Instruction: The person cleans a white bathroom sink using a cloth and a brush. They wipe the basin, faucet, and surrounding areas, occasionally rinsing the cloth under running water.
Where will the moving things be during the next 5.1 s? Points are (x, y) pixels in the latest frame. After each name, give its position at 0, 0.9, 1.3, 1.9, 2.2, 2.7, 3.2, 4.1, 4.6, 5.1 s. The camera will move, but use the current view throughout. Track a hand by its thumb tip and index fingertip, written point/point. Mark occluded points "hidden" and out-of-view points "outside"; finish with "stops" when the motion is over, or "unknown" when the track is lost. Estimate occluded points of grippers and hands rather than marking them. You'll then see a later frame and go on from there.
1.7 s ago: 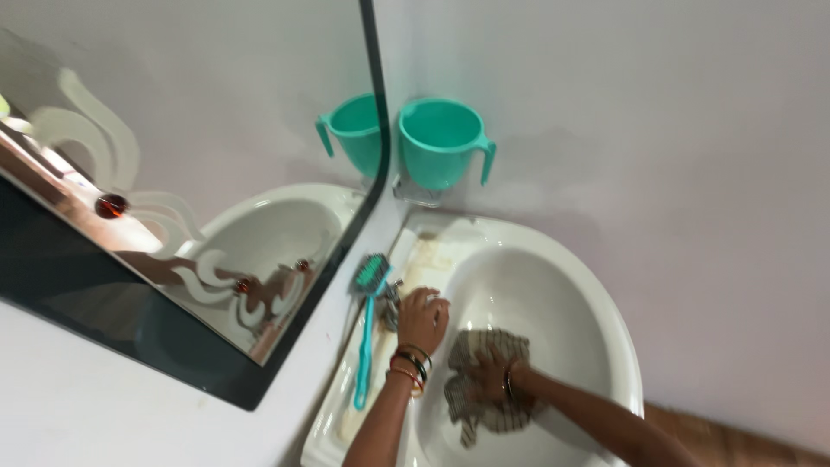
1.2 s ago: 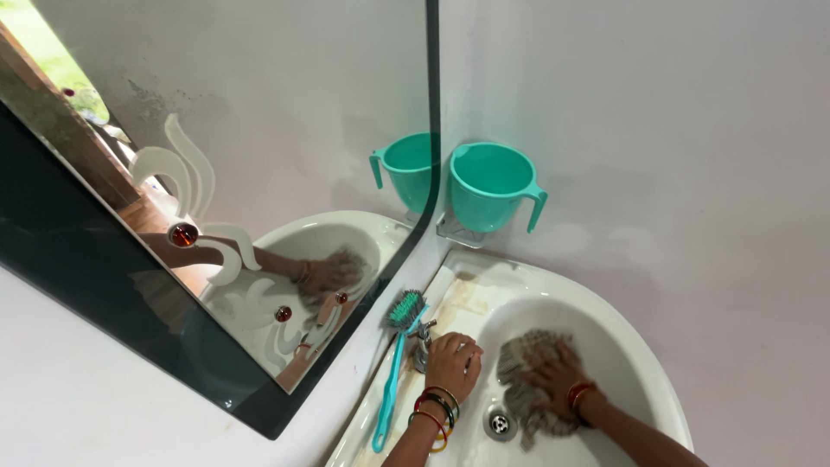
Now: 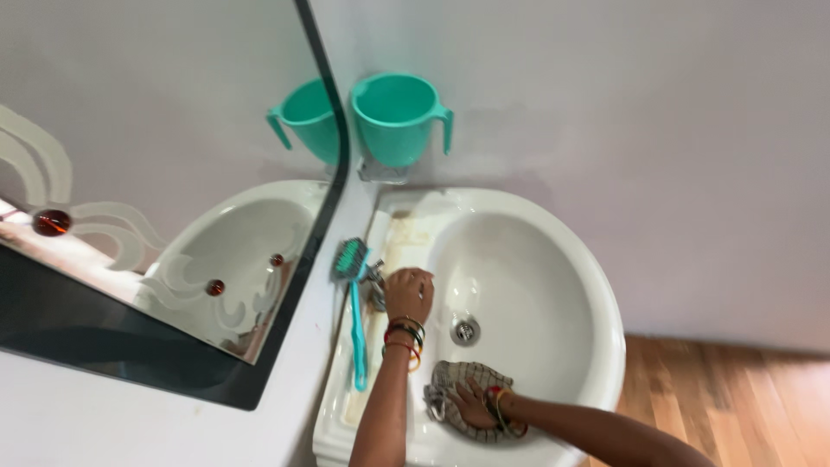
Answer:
grey striped cloth: (467, 398) (492, 451) (539, 435) (600, 335) (583, 290) (562, 249) (514, 224) (488, 316) (486, 376) (562, 349)
left hand: (429, 280)/(431, 278) (435, 317)/(435, 282) (437, 317)/(430, 282) (448, 322)/(429, 282) (439, 323)/(425, 286) (427, 321)/(411, 292) (413, 319)/(407, 296) (456, 368)/(434, 340) (472, 418)/(435, 391) (464, 411)/(428, 388)
right hand: (456, 414)/(448, 396) (467, 444)/(486, 439) (512, 444)/(536, 424) (590, 355)/(601, 318) (581, 307)/(584, 276) (562, 263)/(556, 234) (509, 238)/(493, 216) (469, 331)/(468, 295) (482, 398)/(468, 369) (547, 382)/(520, 360)

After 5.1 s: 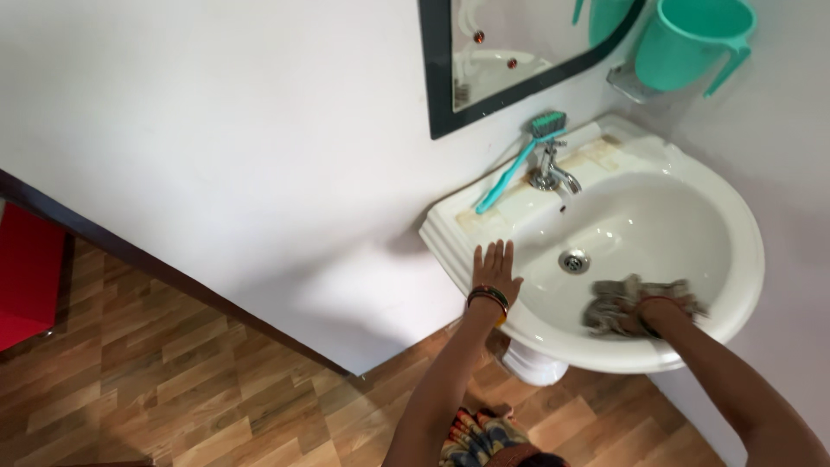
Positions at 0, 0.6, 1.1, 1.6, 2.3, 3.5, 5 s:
grey striped cloth: (635, 306) (570, 310) (620, 317) (610, 349) (577, 322) (744, 298) (631, 332)
left hand: (520, 278)/(509, 242) (512, 267)/(477, 229) (511, 261)/(498, 236) (550, 303)/(531, 293) (622, 328)/(594, 311) (759, 317)/(734, 300) (640, 346)/(619, 329)
right hand: (601, 315)/(589, 291) (576, 330)/(553, 305) (645, 325)/(605, 319) (615, 360)/(577, 328) (579, 352)/(560, 319) (747, 323)/(725, 310) (632, 355)/(608, 336)

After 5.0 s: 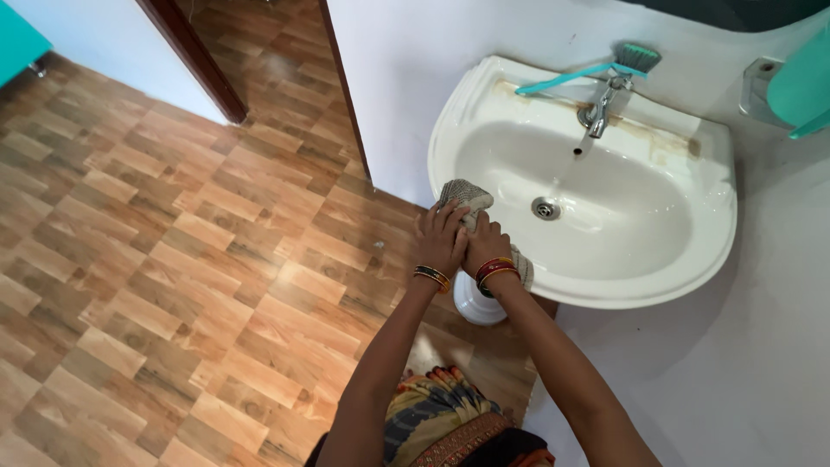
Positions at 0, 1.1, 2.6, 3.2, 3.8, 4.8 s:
grey striped cloth: (475, 227) (499, 254) (477, 144) (511, 205) (532, 236) (579, 298)
left hand: (464, 230)/(465, 208) (525, 280)/(497, 261) (467, 197)/(486, 149) (529, 244)/(512, 202) (563, 252)/(546, 231) (570, 318)/(578, 292)
right hand: (461, 245)/(463, 222) (519, 267)/(509, 236) (466, 145)/(481, 135) (508, 213)/(522, 205) (551, 254)/(556, 253) (582, 322)/(587, 287)

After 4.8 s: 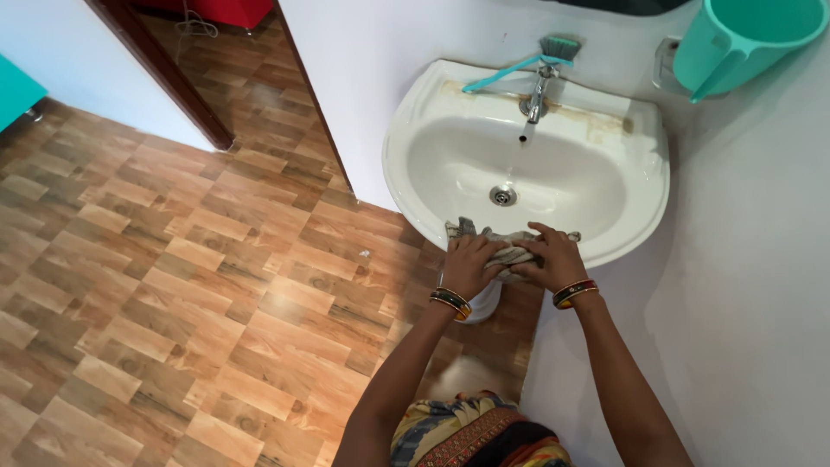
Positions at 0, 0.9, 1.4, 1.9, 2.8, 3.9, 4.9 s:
grey striped cloth: (508, 249) (510, 278) (526, 261) (507, 245) (529, 234) (497, 231) (499, 243)
left hand: (500, 266)/(504, 242) (474, 302)/(474, 266) (487, 252)/(489, 219) (489, 238)/(479, 210) (473, 195)/(469, 186) (442, 186)/(438, 162) (444, 233)/(449, 216)
right hand: (514, 271)/(517, 240) (547, 280)/(542, 250) (557, 243)/(562, 213) (526, 233)/(526, 208) (562, 229)/(567, 203) (532, 195)/(539, 194) (555, 254)/(559, 232)

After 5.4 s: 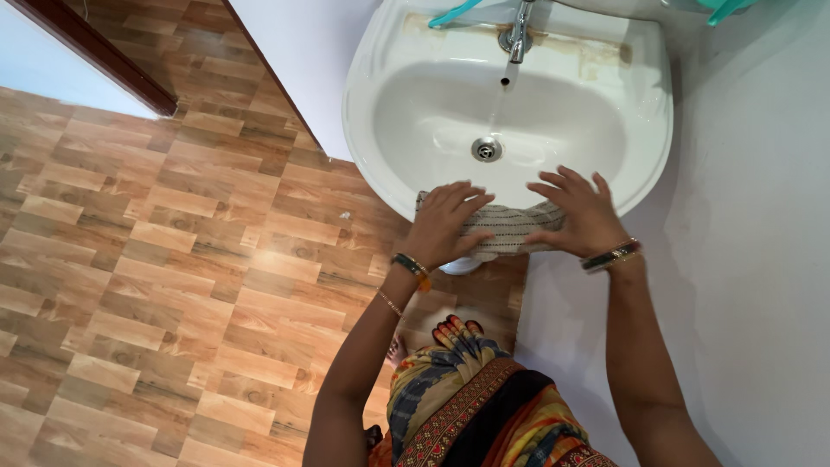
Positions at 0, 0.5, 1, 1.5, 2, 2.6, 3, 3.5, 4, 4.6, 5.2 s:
grey striped cloth: (499, 228) (497, 230) (496, 228) (494, 226) (494, 225) (473, 231) (426, 214) (423, 212) (430, 217) (412, 196) (392, 178)
left hand: (490, 238)/(486, 197) (485, 248)/(484, 211) (482, 243)/(486, 208) (479, 241)/(483, 206) (478, 241)/(480, 205) (470, 256)/(460, 207) (447, 249)/(413, 197) (431, 253)/(410, 226) (411, 234)/(436, 232) (411, 211)/(411, 211) (409, 191)/(396, 189)
right hand: (527, 247)/(533, 188) (505, 250)/(507, 215) (512, 244)/(504, 212) (516, 241)/(503, 210) (515, 241)/(499, 208) (479, 252)/(474, 205) (441, 246)/(426, 179) (430, 241)/(437, 185) (435, 224)/(441, 197) (416, 211)/(406, 174) (399, 146)/(402, 139)

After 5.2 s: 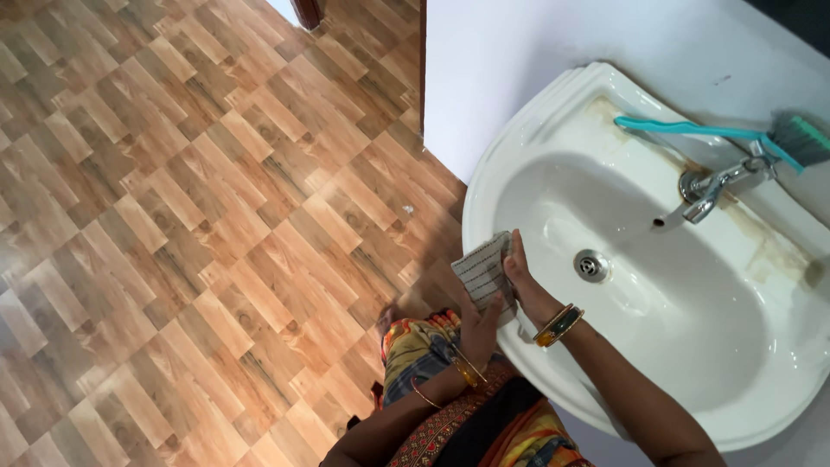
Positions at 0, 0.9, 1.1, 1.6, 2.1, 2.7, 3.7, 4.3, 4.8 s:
grey striped cloth: (486, 271) (513, 180) (534, 154) (567, 127) (581, 109) (530, 149) (524, 292) (555, 346) (598, 346)
left hand: (498, 296)/(483, 277) (516, 190)/(486, 146) (536, 161)/(511, 120) (569, 124)/(573, 83) (587, 92)/(589, 74) (518, 132)/(516, 123) (527, 303)/(522, 275) (551, 319)/(547, 308) (550, 374)/(540, 345)
right hand: (515, 255)/(518, 232) (586, 223)/(598, 203) (578, 240)/(602, 206) (583, 265)/(596, 237) (577, 277)/(590, 250) (567, 277)/(574, 244) (580, 283)/(571, 230) (582, 324)/(576, 306) (657, 287)/(655, 280)

